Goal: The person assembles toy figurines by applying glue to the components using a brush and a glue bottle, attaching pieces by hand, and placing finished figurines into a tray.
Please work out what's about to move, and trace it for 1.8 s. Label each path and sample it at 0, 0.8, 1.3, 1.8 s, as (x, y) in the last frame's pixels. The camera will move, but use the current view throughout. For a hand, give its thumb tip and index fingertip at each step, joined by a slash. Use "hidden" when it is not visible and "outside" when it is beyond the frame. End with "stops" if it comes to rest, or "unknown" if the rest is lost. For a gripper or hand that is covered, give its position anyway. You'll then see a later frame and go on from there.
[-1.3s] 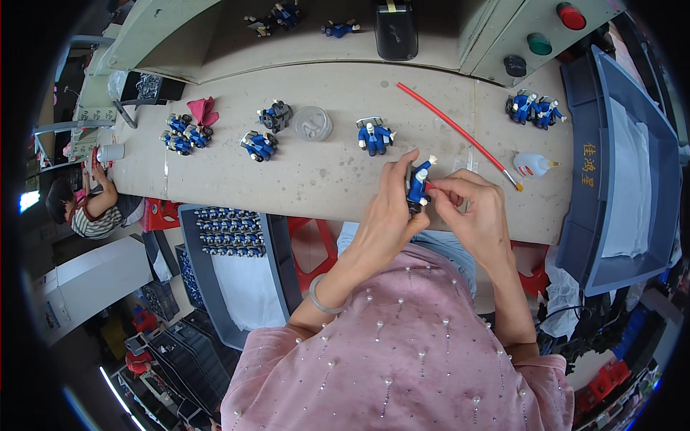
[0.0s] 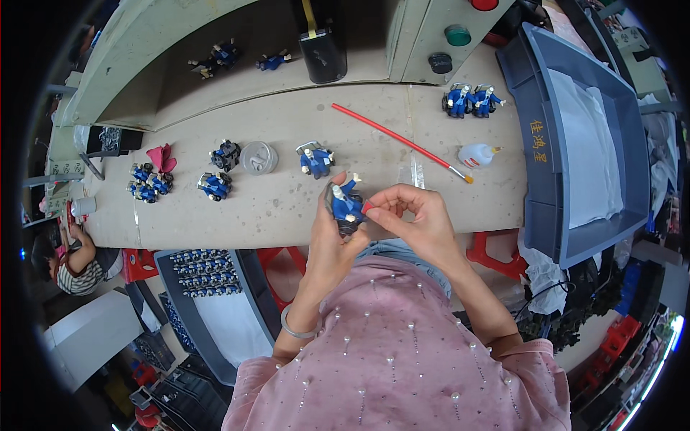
blue and white toy figurine with black wheels: (345, 205) (351, 196) (328, 210) (285, 256)
small red cloth scrap: (368, 207) (396, 168) (383, 171) (404, 178)
left hand: (362, 228)/(340, 179) (363, 223)/(336, 171) (350, 231)/(321, 183) (307, 265)/(276, 235)
right hand: (374, 213)/(374, 204) (412, 173)/(413, 169) (397, 174)/(401, 167) (460, 214)/(471, 209)

